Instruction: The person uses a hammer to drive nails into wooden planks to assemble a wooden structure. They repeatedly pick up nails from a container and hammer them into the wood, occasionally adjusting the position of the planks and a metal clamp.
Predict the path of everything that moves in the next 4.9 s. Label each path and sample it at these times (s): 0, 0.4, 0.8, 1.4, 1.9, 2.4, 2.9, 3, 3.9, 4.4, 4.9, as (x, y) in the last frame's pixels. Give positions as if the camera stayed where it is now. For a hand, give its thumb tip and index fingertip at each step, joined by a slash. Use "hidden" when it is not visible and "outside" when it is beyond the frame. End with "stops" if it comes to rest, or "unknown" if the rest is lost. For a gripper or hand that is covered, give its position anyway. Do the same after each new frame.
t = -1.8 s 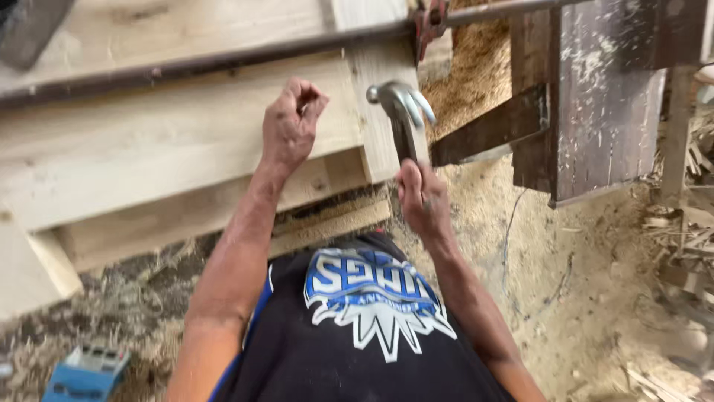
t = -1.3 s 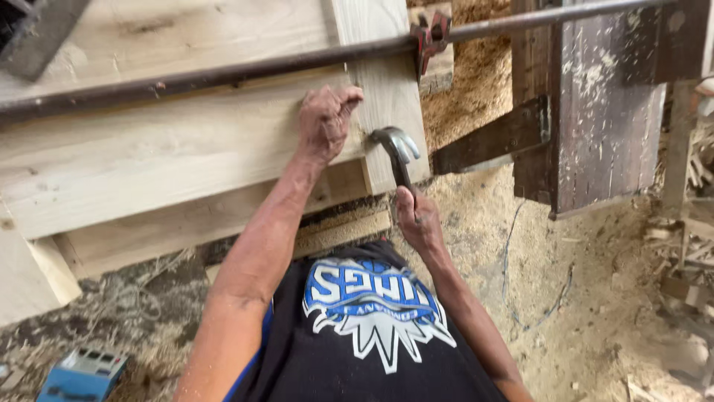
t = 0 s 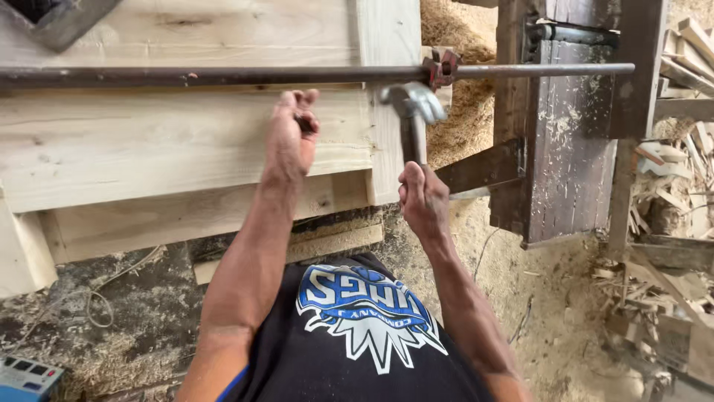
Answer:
claw hammer: (413, 132) (400, 138) (399, 151) (411, 184) (429, 176) (485, 95) (504, 81) (578, 69) (516, 66) (463, 117) (425, 202)
handful of nails: (303, 123) (306, 130) (316, 157) (332, 123) hidden hidden hidden hidden (313, 149) (288, 130) hidden
left hand: (290, 101)/(298, 98) (311, 131)/(307, 116) (322, 138)/(320, 133) (334, 122)/(330, 122) (375, 106)/(374, 108) (387, 99)/(385, 104) (382, 102)/(386, 103) (381, 103)/(383, 101) (312, 130)/(309, 124) (305, 122)/(303, 121) (276, 128)/(275, 141)
right hand: (413, 171)/(404, 188) (408, 168)/(406, 183) (406, 176)/(400, 190) (412, 204)/(407, 216) (433, 202)/(417, 221) (487, 139)/(461, 153) (502, 128)/(474, 146) (532, 123)/(494, 139) (508, 122)/(481, 143) (465, 166)/(446, 181) (415, 227)/(410, 232)

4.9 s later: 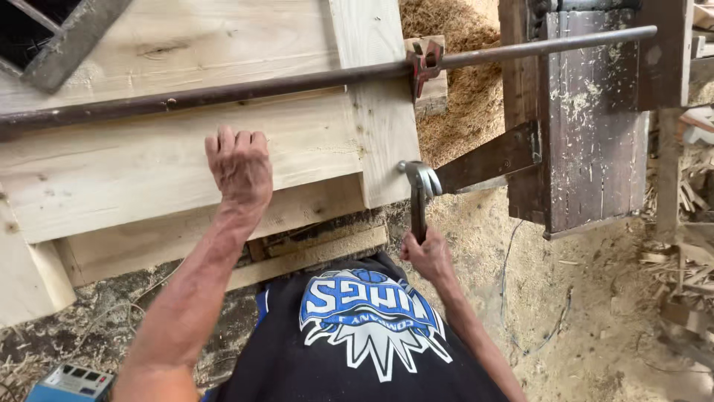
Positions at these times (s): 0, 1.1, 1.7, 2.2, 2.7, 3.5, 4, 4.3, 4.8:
claw hammer: (418, 201) (454, 182) (413, 154) (427, 156) (448, 111) (408, 159) (413, 126) (426, 87) (423, 36)
handful of nails: hidden hidden hidden (334, 256) (363, 288) (345, 281) (348, 170) (371, 128) hidden
left hand: (260, 134)/(260, 147) (379, 136)/(382, 137) (376, 139)/(378, 131) (309, 241)/(321, 236) (362, 289)/(357, 273) (351, 279)/(348, 264) (371, 172)/(365, 172) (375, 124)/(372, 124) (351, 46)/(352, 56)
right hand: (408, 227)/(405, 232) (460, 205)/(448, 191) (433, 175)/(437, 174) (439, 179)/(447, 183) (468, 145)/(454, 163) (421, 177)/(432, 183) (384, 179)/(390, 175) (386, 134)/(397, 129) (398, 86)/(402, 94)

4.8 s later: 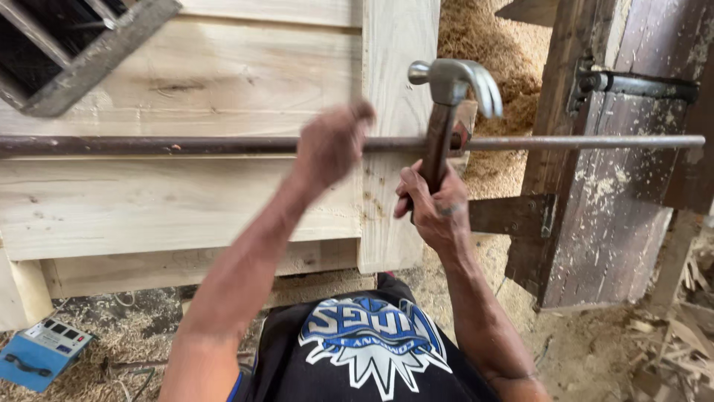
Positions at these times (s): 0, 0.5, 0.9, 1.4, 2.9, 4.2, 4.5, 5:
claw hammer: (441, 128) (457, 99) (395, 96) (400, 86) (401, 110) outside outside (367, 99)
handful of nails: hidden hidden hidden (277, 117) (241, 194) hidden hidden (308, 110)
left hand: (365, 114)/(365, 121) (367, 70)/(371, 68) (365, 75)/(372, 72) (267, 90)/(273, 79) (255, 175)/(255, 169) outside outside (308, 110)/(309, 90)
right hand: (404, 174)/(408, 180) (442, 154)/(433, 149) (399, 135)/(399, 146) (407, 127)/(400, 145) (420, 141)/(421, 160) outside outside (331, 139)/(344, 125)

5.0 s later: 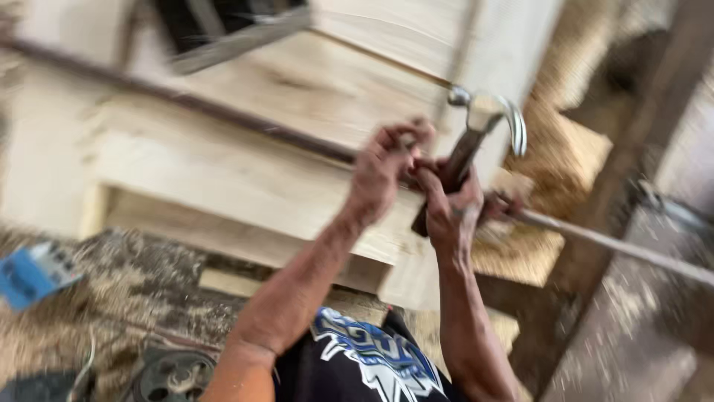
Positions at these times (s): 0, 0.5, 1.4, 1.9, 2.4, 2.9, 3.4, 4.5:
claw hammer: (464, 153) (281, 181) (167, 52) (59, 26) outside outside outside (53, 182)
handful of nails: (406, 147) (255, 203) hidden hidden hidden hidden hidden hidden
left hand: (405, 147)/(414, 132) (257, 209)/(265, 188) (96, 20)/(101, 19) (120, 17)/(125, 20) (123, 17)/(129, 22) (6, 120)/(4, 120) (30, 127)/(35, 142) outside
right hand: (422, 175)/(435, 168) (269, 210)/(285, 197) (183, 89)/(205, 95) (87, 84)/(126, 101) (79, 45)/(110, 65) (58, 30)/(84, 58) (36, 37)/(66, 66) (57, 216)/(81, 215)

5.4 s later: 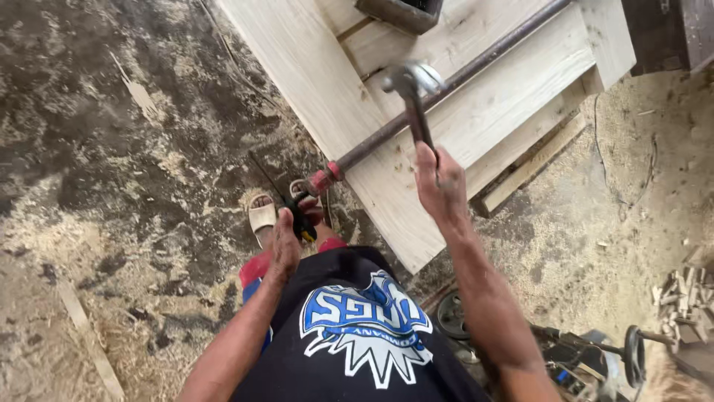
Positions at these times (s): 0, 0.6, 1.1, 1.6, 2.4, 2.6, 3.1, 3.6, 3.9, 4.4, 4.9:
claw hammer: (416, 112) (415, 207) (407, 208) (416, 205) (392, 195) (392, 195) (392, 195) (392, 195) (392, 195) hidden hidden
long pipe clamp with red jaws: (446, 89) (482, 73) (449, 86) (440, 98) (440, 108) (434, 102) (453, 79) (470, 6) outside outside outside
left hand: (282, 212)/(310, 203) (312, 223)/(309, 238) (253, 174)/(259, 178) (285, 217)/(291, 192) (272, 203)/(310, 232) (245, 208)/(270, 153) (321, 212)/(327, 184) (309, 72)/(312, 45) outside outside outside
right hand: (425, 153)/(419, 170) (432, 233)/(451, 220) (423, 229)/(445, 220) (408, 229)/(437, 218) (346, 305)/(356, 300) (352, 281)/(360, 280) (394, 179)/(388, 181) (513, 8)/(472, 17) outside outside outside

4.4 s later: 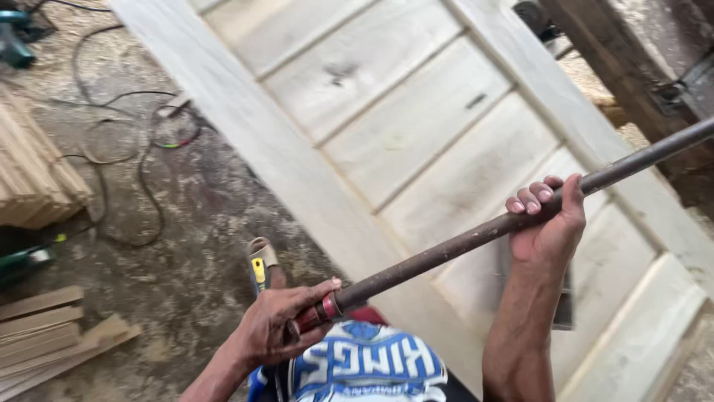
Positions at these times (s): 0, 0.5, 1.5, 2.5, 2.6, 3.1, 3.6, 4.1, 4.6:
long pipe clamp with red jaws: (513, 221) (229, 50) outside outside outside outside outside outside outside
left hand: (322, 328)/(336, 280) (40, 207)/(33, 153) outside outside outside outside outside outside outside
right hand: (584, 178)/(554, 185) (271, 40)/(265, 56) outside outside outside outside outside outside outside

